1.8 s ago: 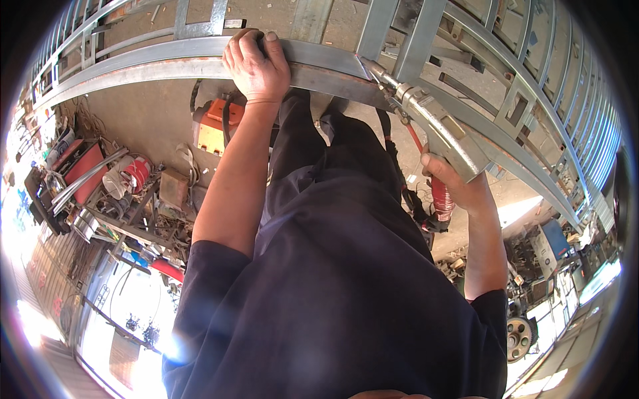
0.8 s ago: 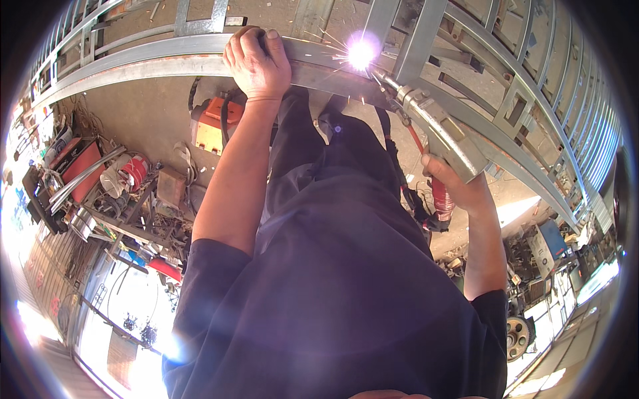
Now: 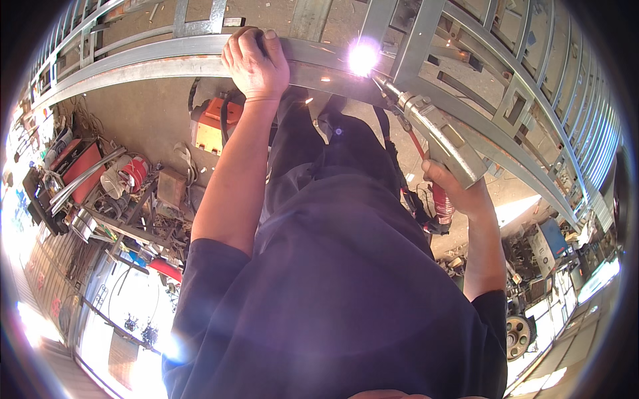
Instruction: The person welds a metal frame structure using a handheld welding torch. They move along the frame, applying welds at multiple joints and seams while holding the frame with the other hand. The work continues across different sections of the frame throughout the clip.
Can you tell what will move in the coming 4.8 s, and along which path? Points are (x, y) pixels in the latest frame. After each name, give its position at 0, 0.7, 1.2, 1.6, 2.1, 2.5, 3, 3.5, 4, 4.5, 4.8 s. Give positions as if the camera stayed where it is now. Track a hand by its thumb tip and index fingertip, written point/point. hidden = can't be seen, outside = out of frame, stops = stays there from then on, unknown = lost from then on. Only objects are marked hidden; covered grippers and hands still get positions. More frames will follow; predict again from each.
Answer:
handheld welding torch with red-taped handle and cable: (446, 141) (440, 150) (421, 143) (406, 152) (406, 159) (422, 146) (441, 156) (434, 157) (460, 113) (463, 79) (464, 73)
left hand: (274, 33)/(259, 32) (272, 34)/(258, 32) (277, 34)/(263, 32) (282, 35)/(267, 34) (281, 37)/(268, 34) (281, 39)/(268, 33) (299, 49)/(291, 33) outside outside outside outside
right hand: (425, 163)/(428, 152) (418, 172)/(421, 163) (397, 167)/(405, 153) (382, 168)/(396, 142) (381, 178)/(395, 155) (394, 165)/(412, 144) (405, 162)/(421, 146) (403, 166)/(444, 145) (434, 120)/(466, 98) (440, 80)/(449, 73) (442, 71)/(445, 66)

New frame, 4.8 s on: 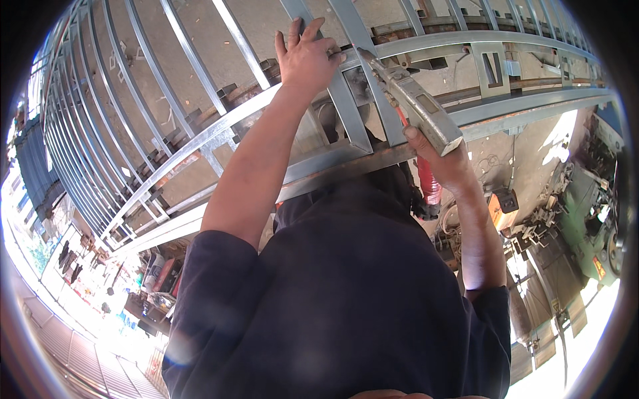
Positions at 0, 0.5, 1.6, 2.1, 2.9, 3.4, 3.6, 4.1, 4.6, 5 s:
handheld welding torch with red-taped handle and cable: (425, 110) (423, 110) (419, 112) (421, 118) (420, 125) (420, 129) (435, 134) (399, 121) stops
left hand: (341, 59)/(331, 50) (342, 59)/(333, 51) (342, 59)/(332, 44) (343, 56)/(324, 30) (348, 55)/(324, 31) (347, 55)/(324, 29) (342, 53)/(323, 27) (317, 113)/(301, 90) (301, 168)/(290, 162) (272, 193)/(263, 196)
right hand: (407, 131)/(412, 110) (404, 130)/(411, 108) (403, 132)/(408, 114) (403, 136)/(408, 121) (402, 144)/(411, 130) (403, 150)/(411, 134) (413, 155)/(417, 141) (377, 141)/(383, 120) (374, 142)/(383, 118) (373, 140)/(382, 125)

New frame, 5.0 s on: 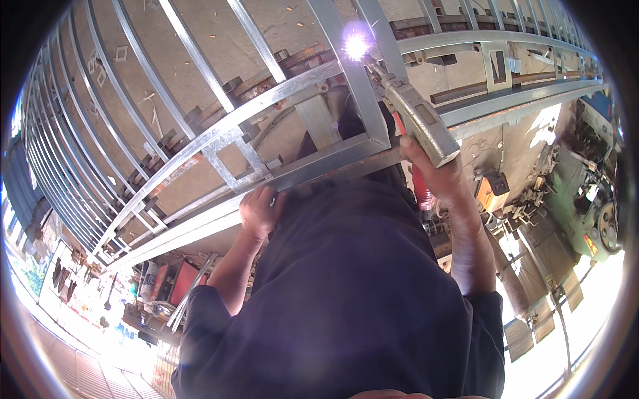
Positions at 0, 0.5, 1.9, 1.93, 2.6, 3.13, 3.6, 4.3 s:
handheld welding torch with red-taped handle and cable: (422, 121) (423, 122) (427, 135) (427, 135) (446, 148) (600, 256) hidden outside
left hand: (283, 194)/(273, 197) (279, 196)/(273, 201) (279, 194)/(273, 200) (279, 194)/(273, 200) (280, 193)/(274, 199) (422, 213)/(433, 181) (428, 209)/(429, 190) (460, 251)/(464, 234)
right hand: (403, 139)/(406, 122) (404, 141)/(409, 128) (407, 155)/(411, 144) (407, 155)/(411, 144) (424, 169)/(426, 151) unknown

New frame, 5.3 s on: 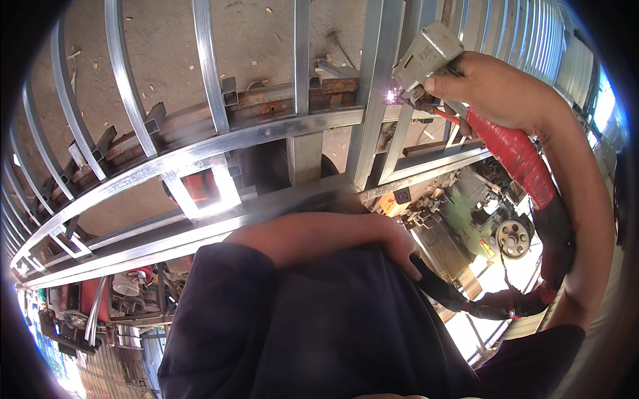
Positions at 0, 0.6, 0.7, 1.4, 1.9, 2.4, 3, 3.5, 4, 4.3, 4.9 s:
handheld welding torch with red-taped handle and cable: (432, 62) (436, 62) (438, 63) (446, 65) (451, 68) (471, 78) (485, 102) (475, 94) (470, 91) stops
left hand: (414, 280)/(411, 263) (417, 282)/(412, 260) (418, 284)/(410, 259) (420, 283)/(413, 256) (420, 281)/(414, 254) (419, 279)/(409, 253) (392, 278)/(384, 261) (393, 275)/(385, 259) (396, 280)/(385, 266) (400, 275)/(390, 263) (403, 276)/(392, 263)
right hand: (430, 85)/(432, 93) (430, 86)/(442, 94) (432, 84)/(444, 97) (444, 89)/(453, 90) (448, 94)/(456, 95) (471, 101)/(474, 103) (494, 109)/(474, 119) (485, 108)/(464, 122) (474, 96)/(456, 117) stops

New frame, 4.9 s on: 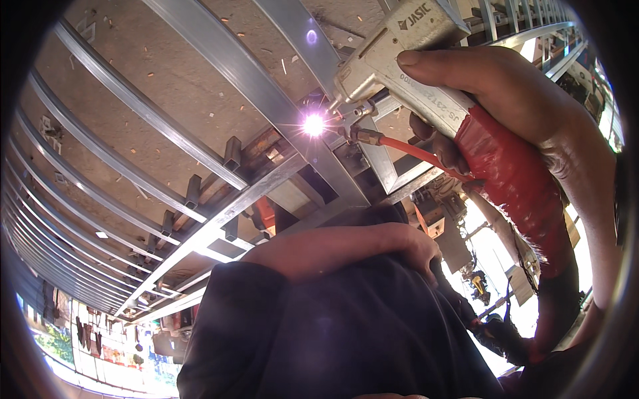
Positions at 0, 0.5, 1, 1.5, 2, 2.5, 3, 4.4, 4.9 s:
handheld welding torch with red-taped handle and cable: (401, 52) (409, 53) (411, 54) (424, 60) (516, 88) (584, 202) (514, 187) (497, 204) (483, 233)
left hand: (430, 290)/(431, 266) (430, 291)/(431, 268) (434, 287)/(434, 263) (434, 289)/(433, 266) (423, 274)/(424, 249) (432, 226)/(430, 214) (374, 172)/(350, 166) (375, 162)/(364, 144) (385, 163)/(374, 143)
right hand: (397, 64)/(407, 111) (406, 59)/(404, 98) (420, 66)/(408, 95) (447, 83)/(428, 103) (497, 129)/(461, 122) (556, 245)/(551, 184) (499, 203)/(503, 185) (477, 214)/(482, 203) (459, 239)/(464, 232)

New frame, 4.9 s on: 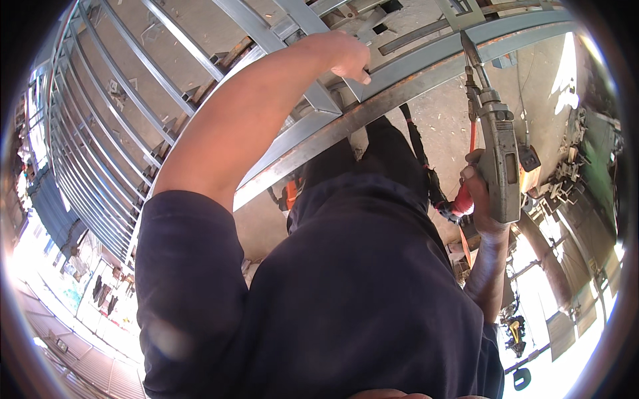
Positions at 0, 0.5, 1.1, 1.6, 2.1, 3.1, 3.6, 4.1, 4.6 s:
handheld welding torch with red-taped handle and cable: (501, 158) (536, 155) hidden (441, 11) (409, 5) (384, 1) stops
left hand: (364, 82)/(357, 70) (376, 76)/(372, 64) (395, 193)/(385, 180) (369, 289)/(345, 276) (441, 268)/(405, 264) (459, 254)/(422, 257) (455, 254)/(418, 261) (457, 252)/(419, 264) (448, 261)/(414, 272)
right hand: (467, 170)/(471, 155) (507, 177)/(504, 141) unknown

